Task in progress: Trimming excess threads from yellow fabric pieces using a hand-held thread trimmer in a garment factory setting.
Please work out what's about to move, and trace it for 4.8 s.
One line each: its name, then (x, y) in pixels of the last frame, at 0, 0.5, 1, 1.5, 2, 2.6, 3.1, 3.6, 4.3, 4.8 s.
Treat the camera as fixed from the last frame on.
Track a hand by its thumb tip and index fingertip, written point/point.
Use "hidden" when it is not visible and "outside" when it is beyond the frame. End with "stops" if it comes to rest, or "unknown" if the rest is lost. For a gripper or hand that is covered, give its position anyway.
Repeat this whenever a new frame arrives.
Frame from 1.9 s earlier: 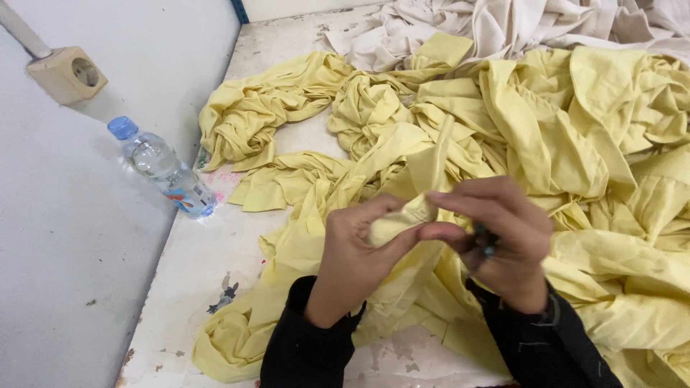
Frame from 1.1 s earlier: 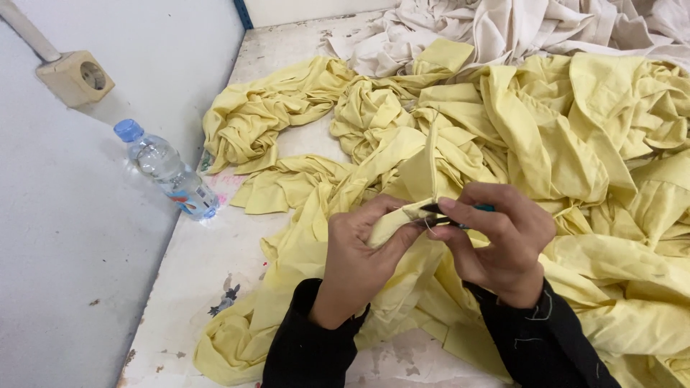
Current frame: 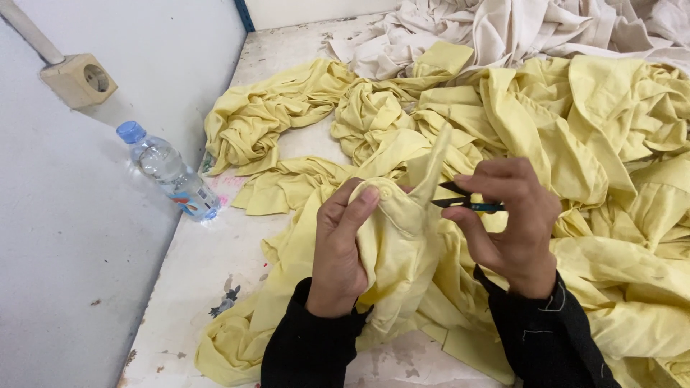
yellow collared shirt: (388, 269) (396, 270) (404, 271) (408, 274) (420, 279) (416, 277) (418, 280) (411, 270) (396, 275) (400, 272)
black and teal thread trimmer: (469, 200) (458, 207) (454, 211) (482, 224) (504, 206) (557, 199) (511, 208) (509, 211) (439, 222) (491, 195)
left hand: (379, 188)/(386, 189) (394, 193)/(398, 202) (407, 200)/(404, 206) (421, 204)/(418, 207) (449, 234)/(432, 205) (443, 220)/(446, 220) (452, 234)/(451, 215) (418, 214)/(422, 206) (387, 210)/(397, 219) (394, 206)/(396, 227)
right hand: (448, 205)/(463, 175) (444, 199)/(447, 199) (436, 214)/(448, 195) (432, 219)/(493, 190) (455, 191)/(455, 189) (513, 201)/(499, 169) (469, 195)/(462, 201) (451, 209)/(460, 203) (418, 229)/(433, 207) (472, 201)/(493, 171)

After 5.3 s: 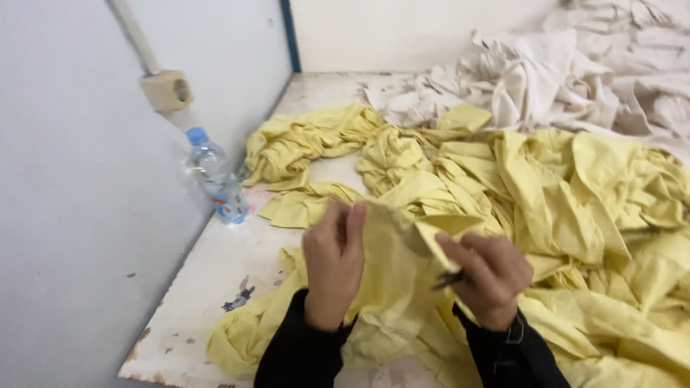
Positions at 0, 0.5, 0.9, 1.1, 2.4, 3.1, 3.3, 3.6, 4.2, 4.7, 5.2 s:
yellow collared shirt: (390, 286) (337, 320) (314, 339) (309, 352) (344, 327) (333, 343) (351, 332) (356, 335) (350, 326) (350, 323) (348, 328)
black and teal thread trimmer: (452, 279) outside outside outside outside outside outside outside outside (397, 385) outside
left hand: (361, 208)/(354, 235) (342, 353)/(322, 280) outside/(295, 289) outside/(280, 288) outside/(303, 380) outside outside outside outside outside outside
right hand: (454, 253)/(444, 239) outside outside outside outside/(440, 379) outside/(401, 370) outside/(365, 380) outside outside/(407, 374) outside/(397, 376) outside

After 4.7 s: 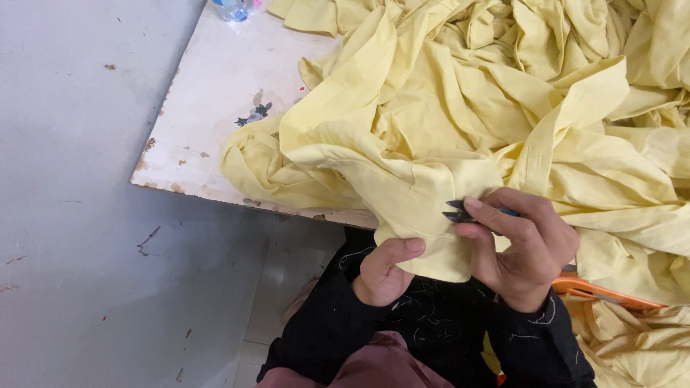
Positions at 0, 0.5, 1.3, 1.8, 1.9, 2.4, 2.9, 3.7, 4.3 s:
yellow collared shirt: (399, 151) (408, 151) (427, 141) (432, 139) (433, 143) (432, 145) (423, 138) (440, 134) (444, 132)
black and teal thread trimmer: (472, 213) (536, 286) (513, 253) (486, 233) (469, 230) (470, 235) (505, 219) (624, 301) (500, 224)
left hand: (415, 259)/(420, 247) (385, 231)/(393, 221) (395, 224)/(414, 175) (400, 234)/(413, 176) (402, 240)/(412, 183) (404, 246)/(424, 186) (431, 226)/(427, 198) (398, 207)/(428, 166) (413, 207)/(441, 167)
right hand: (458, 218)/(474, 204) (485, 271)/(486, 259) (470, 206)/(466, 211) (464, 232)/(483, 206) (456, 234)/(474, 217) (453, 235)/(464, 231) (477, 194)/(477, 193) (590, 297)/(561, 278) (486, 223)/(506, 215)

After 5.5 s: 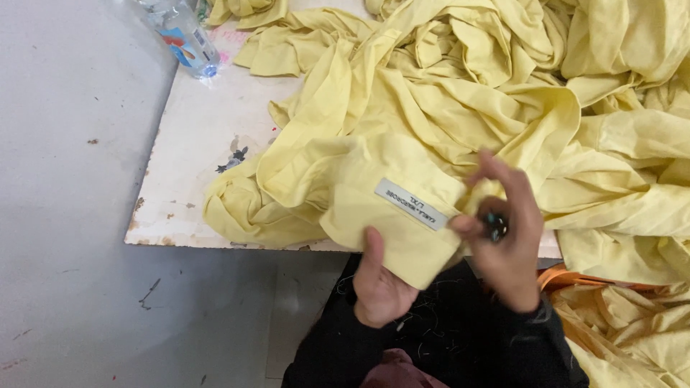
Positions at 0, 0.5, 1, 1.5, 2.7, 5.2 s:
yellow collared shirt: (388, 156) (398, 163) (398, 170) (392, 168) (399, 163) (404, 183)
black and teal thread trimmer: (494, 225) (563, 202) (564, 218) (495, 298) (536, 285) hidden
left hand: (364, 227)/(384, 183) (403, 211)/(406, 183) (426, 231)/(420, 208) (429, 218)/(418, 186) (425, 265)/(316, 244) (153, 66)/(150, 70)
right hand: (451, 211)/(477, 218) (514, 171)/(517, 144) (524, 180)/(538, 164) (466, 260)/(471, 258) (513, 235)/(497, 242) outside

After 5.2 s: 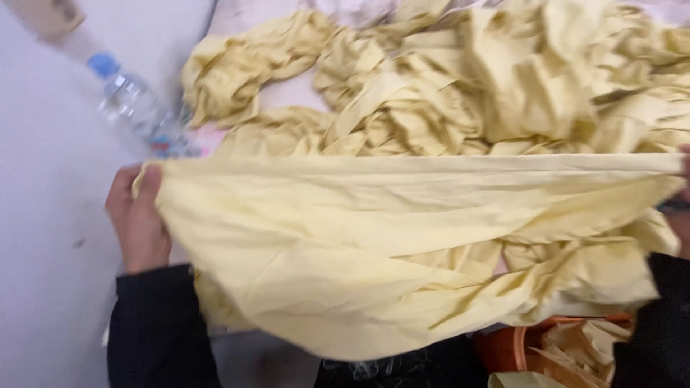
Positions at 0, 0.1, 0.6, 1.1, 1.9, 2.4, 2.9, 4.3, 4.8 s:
yellow collared shirt: (377, 242) (381, 240) (347, 244) (347, 245) (354, 240) (351, 244) (354, 243) (389, 250) (380, 191)
black and teal thread trimmer: hidden (687, 197) (550, 213) (530, 232) (499, 261) (497, 263) (496, 246) (578, 219) (630, 245)
left hand: (155, 170)/(152, 173) (157, 175)/(151, 174) (491, 249)/(479, 216) (467, 244)/(455, 266) (450, 253)/(447, 269) (455, 248)/(461, 244) (464, 246)/(466, 232) (280, 197)/(283, 163) (259, 247)/(283, 211)
right hand: (688, 159)/(681, 153) (689, 155)/(676, 148) (490, 214)/(484, 207) (498, 255)/(481, 245) (483, 261)/(487, 244) (482, 259)/(490, 247) (482, 243)/(490, 230) (569, 172)/(584, 173) (653, 216)/(646, 199)

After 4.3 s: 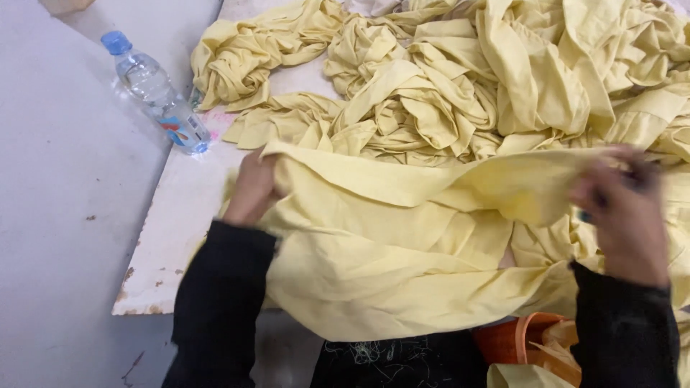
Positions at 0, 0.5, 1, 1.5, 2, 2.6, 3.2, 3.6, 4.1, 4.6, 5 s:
yellow collared shirt: (394, 237) (387, 178) (372, 201) (340, 215) (356, 223) (364, 218) (377, 225) (378, 227) (375, 231) (377, 228) (380, 229)
black and teal thread trimmer: (588, 212) (639, 242) (495, 206) (360, 173) (470, 265) (444, 266) (497, 299) (485, 306) (474, 329) (481, 313) (458, 311)
left hand: (285, 181)/(289, 146) (263, 229)/(289, 193) (288, 307)/(303, 281) (329, 290)/(328, 272) (360, 300)/(357, 291) (371, 241)/(336, 216) (312, 311)/(314, 303) (403, 331)/(408, 322) (443, 287)/(442, 285) (430, 286)/(430, 274) (432, 284)/(431, 276)
right hand: (581, 163)/(597, 166) (666, 213)/(659, 195) (647, 296)/(636, 295) (345, 176)/(352, 141) (447, 241)/(440, 244) (406, 258)/(417, 232) (489, 274)/(485, 282) (469, 279)/(483, 287) (445, 296)/(452, 291) (464, 312)/(486, 299) (454, 307)/(466, 302)

